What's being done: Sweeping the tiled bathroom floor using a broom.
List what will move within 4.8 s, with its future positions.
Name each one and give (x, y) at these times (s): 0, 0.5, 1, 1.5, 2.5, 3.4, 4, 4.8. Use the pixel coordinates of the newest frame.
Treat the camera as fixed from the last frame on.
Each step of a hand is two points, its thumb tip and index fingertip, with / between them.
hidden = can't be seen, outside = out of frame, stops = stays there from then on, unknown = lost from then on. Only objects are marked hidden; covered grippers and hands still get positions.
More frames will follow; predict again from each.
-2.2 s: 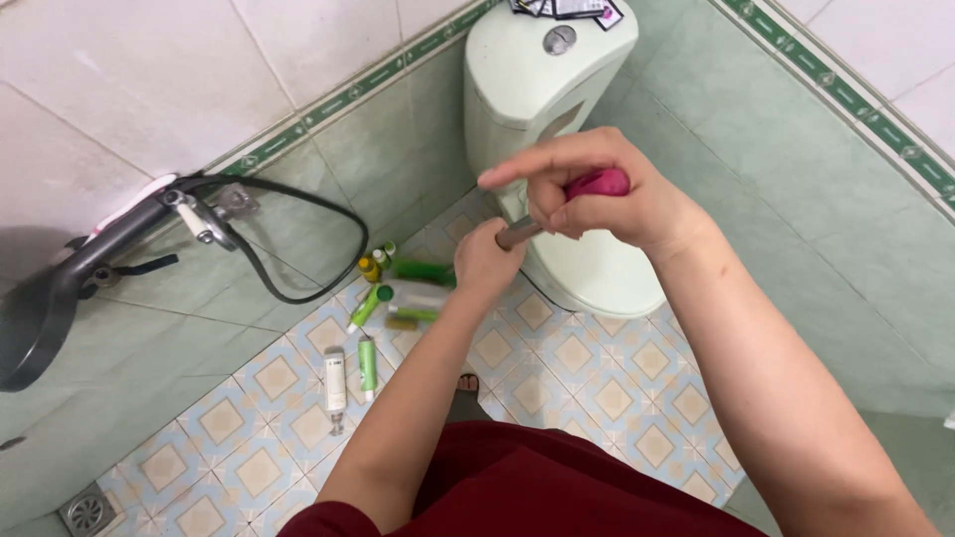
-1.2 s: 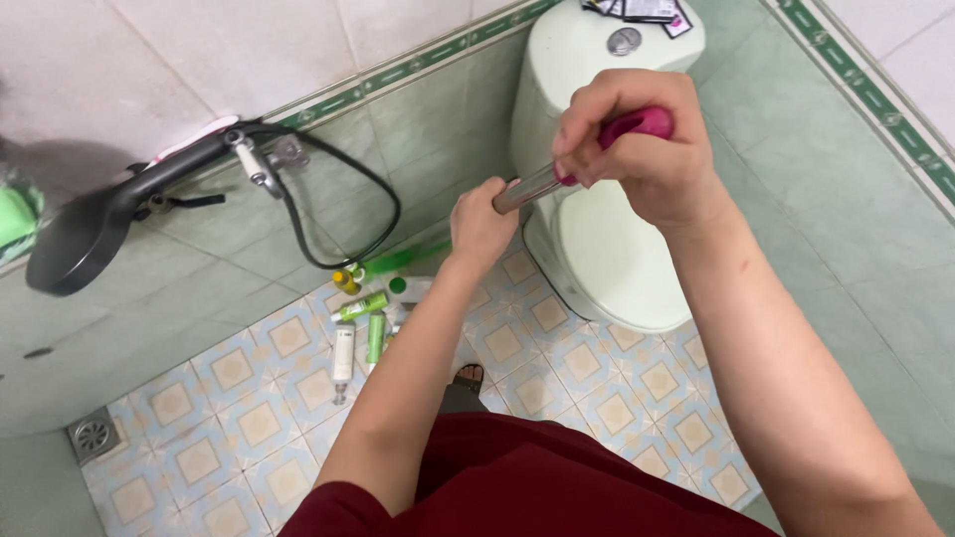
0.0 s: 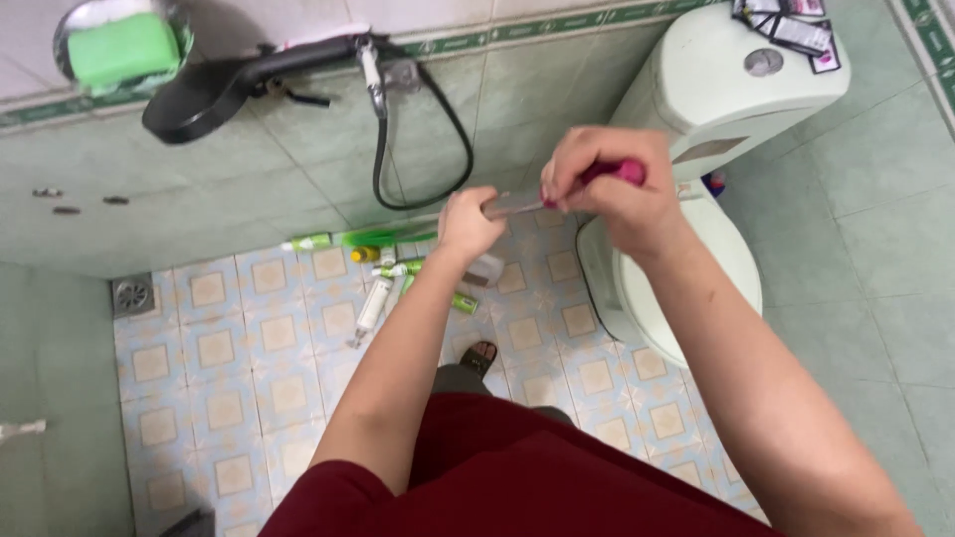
green broom with pink-tipped metal handle: (485, 210) (322, 228) (153, 275) (156, 249) (207, 213) (337, 209) (454, 276) (612, 287)
plastic jug with green cap: (479, 270) (479, 270) (479, 270) (479, 270) (479, 270) (479, 270) (501, 369) (629, 424)
white pump bottle: (373, 307) (356, 312) (356, 312) (356, 312) (356, 312) (360, 336) (362, 353) (373, 355)
small yellow bottle: (366, 255) (301, 267) (243, 278) (243, 278) (243, 278) (329, 330) (388, 366) (406, 336)
pale green tube with white cap: (407, 288) (387, 308) stops
lime green tube: (461, 301) (461, 301) (461, 301) (461, 301) (461, 301) (461, 301) (465, 368) (499, 348)
lime green tube: (400, 268) (382, 278) stops
short lime green tube: (309, 242) (294, 256) (281, 269) (269, 281) (269, 281) (344, 279) hidden hidden
small amber container: hidden (411, 312) (411, 312) (411, 312) (411, 312) (411, 312) (446, 353) hidden
left hand: (498, 214)/(493, 209) (358, 213)/(352, 204) (196, 259)/(197, 250) (236, 210)/(234, 212) (275, 197)/(270, 193) (387, 188)/(386, 185) (483, 244)/(471, 254) (619, 261)/(600, 267)
right hand: (582, 203)/(567, 196) (364, 227)/(355, 224) (152, 268)/(138, 279) (25, 177)/outside (149, 140)/(92, 157) (267, 159)/(250, 194) (452, 222)/(431, 253) (719, 239)/(682, 261)

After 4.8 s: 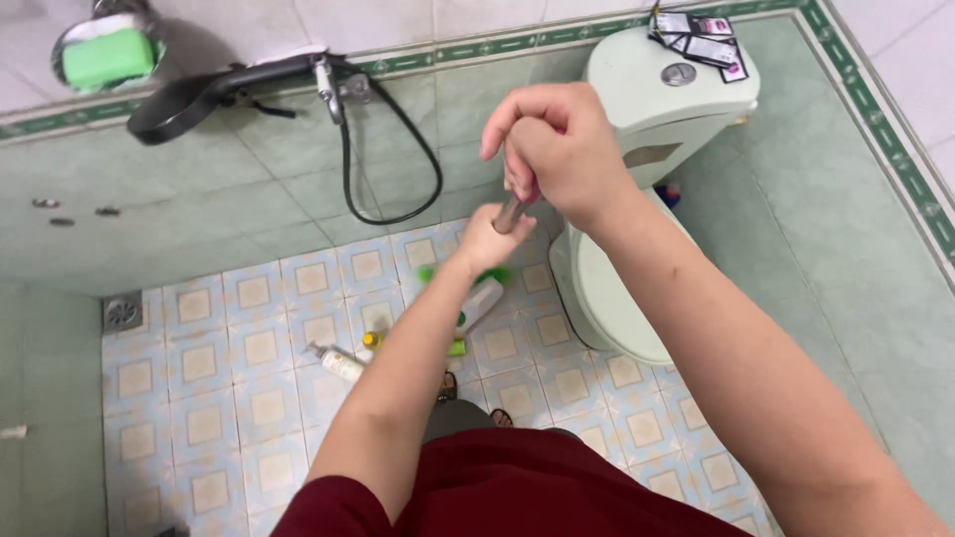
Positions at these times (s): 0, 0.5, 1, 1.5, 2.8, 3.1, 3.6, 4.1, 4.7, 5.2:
green broom with pink-tipped metal handle: (501, 225) (558, 201) (573, 205) (542, 162) (607, 218) (638, 256) (575, 194) (600, 219) (541, 122) (573, 83)
plastic jug with green cap: (479, 304) (490, 320) (497, 335) stops
left hand: (532, 223)/(518, 232) (593, 227)/(579, 232) (590, 231)/(575, 234) (547, 187)/(538, 182) (630, 238)/(617, 253) (662, 275)/(645, 287) (595, 218)/(594, 199) (629, 240)/(609, 257) (559, 158)/(540, 162) (601, 93)/(589, 76)
right hand: (522, 138)/(497, 156) (620, 58)/(595, 62) (649, 96)/(633, 91) (621, 42)/(597, 48) (626, 119)/(598, 127) (657, 152)/(638, 153) (596, 171)/(578, 166) (595, 115)/(575, 118) outside outside

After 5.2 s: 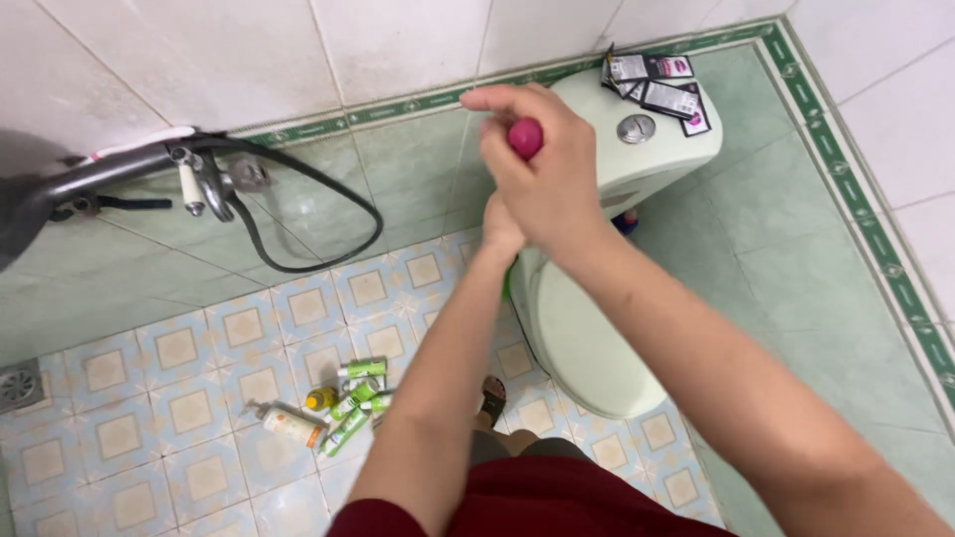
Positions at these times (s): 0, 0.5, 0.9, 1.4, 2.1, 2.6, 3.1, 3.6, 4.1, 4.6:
green broom with pink-tipped metal handle: (515, 209) (494, 166) (490, 203) (567, 222) (585, 291) (542, 316) (299, 388) (472, 377) (516, 405) (246, 430)
short lime green tube: (363, 368) (363, 368) (363, 368) (363, 368) (363, 368) (363, 368) (363, 368) (363, 368) (318, 480) (183, 469)
left hand: (552, 188)/(537, 160) (498, 181)/(493, 167) (485, 217)/(487, 201) (579, 227)/(578, 216) (579, 288)/(587, 274) (531, 308)/(539, 297) (313, 366)/(318, 355) (493, 347)/(501, 327) (523, 380)/(531, 371) (283, 400)/(279, 375)
right hand: (492, 125)/(474, 100) (501, 41)/(486, 21) (586, 130)/(573, 117) (624, 197)/(602, 178) (674, 284)/(654, 269) (637, 340)/(621, 330) (360, 411)/(337, 414) (523, 432)/(486, 432) (651, 462)/(629, 452) (291, 493)/(272, 504)

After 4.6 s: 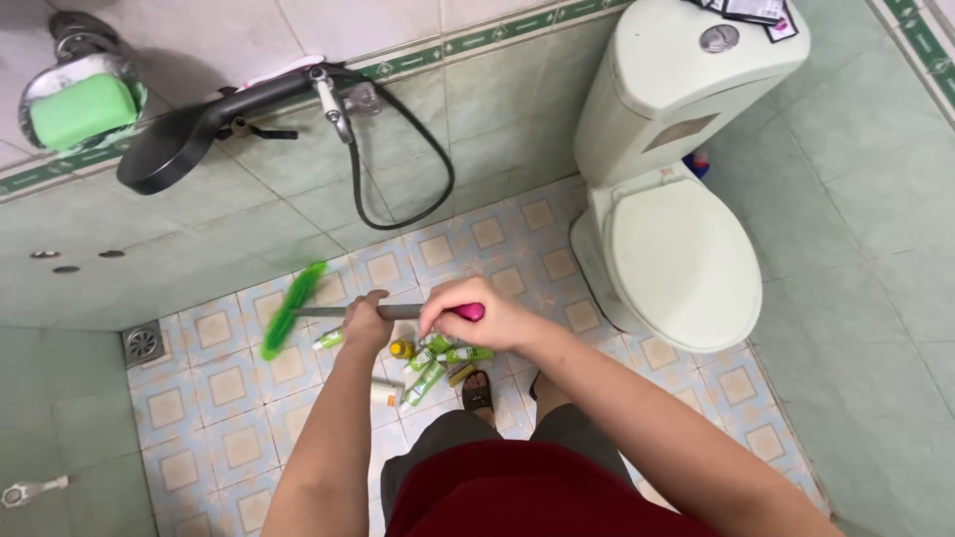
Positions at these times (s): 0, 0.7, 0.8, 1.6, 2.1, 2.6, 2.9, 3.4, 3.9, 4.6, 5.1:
green broom with pink-tipped metal handle: (376, 312) (613, 252) (619, 252) (397, 307) (610, 359) outside outside outside (581, 487) outside outside
plastic jug with green cap: (528, 348) (528, 348) (528, 348) (528, 348) (528, 348) (528, 348) (528, 348) (615, 531) (563, 363) (480, 230) (480, 230)
short lime green tube: (330, 339) (408, 330) stops
left hand: (389, 312)/(385, 291) (616, 258)/(624, 250) (620, 262)/(625, 258) (411, 300)/(413, 286) (602, 349)/(609, 342) outside outside outside (548, 443)/(567, 428) outside (655, 474)/(666, 468)
right hand: (440, 322)/(427, 327) (697, 281)/(670, 280) (709, 283)/(685, 281) (445, 334)/(434, 339) (710, 447)/(685, 443) outside outside outside outside outside outside

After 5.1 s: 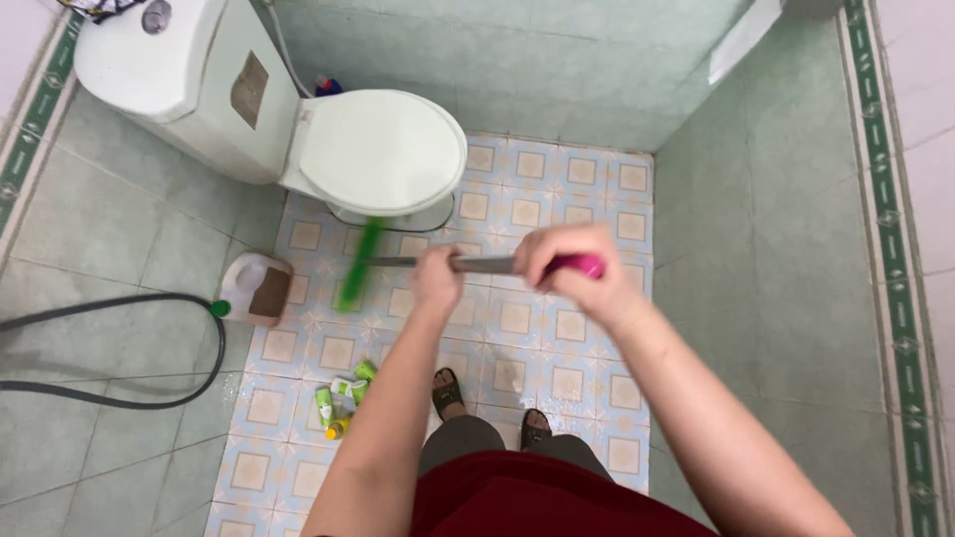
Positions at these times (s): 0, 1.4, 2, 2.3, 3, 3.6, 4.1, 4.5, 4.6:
green broom with pink-tipped metal handle: (454, 264) (491, 247) (680, 250) (599, 287) (662, 304) (448, 334) (609, 341) (578, 450) (540, 494)
left hand: (455, 263)/(456, 252) (498, 249)/(494, 248) (643, 243)/(638, 242) (582, 293)/(574, 276) (644, 301)/(633, 300) (462, 328)/(438, 308) (620, 316)/(606, 315) (589, 405)/(578, 406) (555, 441)/(544, 442)
right hand: (545, 281)/(538, 283) (576, 241)/(562, 240) (874, 328)/(864, 314) (698, 325)/(696, 327) (823, 320)/(812, 313) (526, 354)/(516, 361) (740, 319)/(710, 329) (692, 436)/(665, 444) (640, 487)/(618, 492)

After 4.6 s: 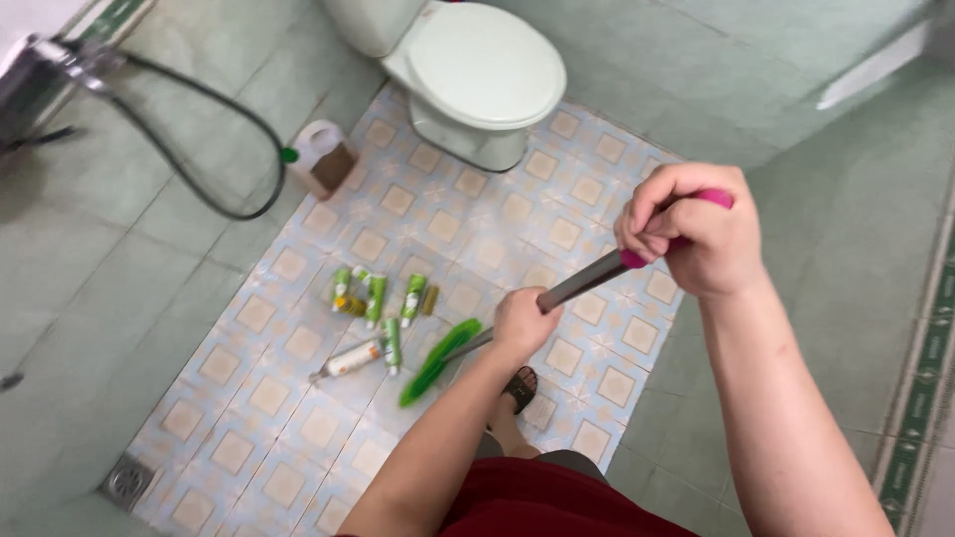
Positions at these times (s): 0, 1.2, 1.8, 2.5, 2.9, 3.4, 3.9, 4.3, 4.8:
green broom with pink-tipped metal handle: (543, 303) (423, 362) (403, 310) (339, 376) (293, 400) outside (246, 433) (282, 416) (171, 492)
left hand: (562, 306)/(549, 309) (463, 332)/(455, 339) (438, 304)/(437, 294) (388, 329)/(381, 349) (342, 341)/(341, 362) (212, 517)/(208, 528) (333, 360)/(329, 363) (343, 372)/(344, 371) (234, 431)/(229, 444)
right hand: (661, 230)/(641, 224) (494, 367)/(464, 374) (482, 370)/(466, 368) (363, 396)/(345, 400) (309, 435)/(293, 444) outside (153, 452)/(155, 465) (273, 375)/(261, 392) (196, 499)/(181, 514)

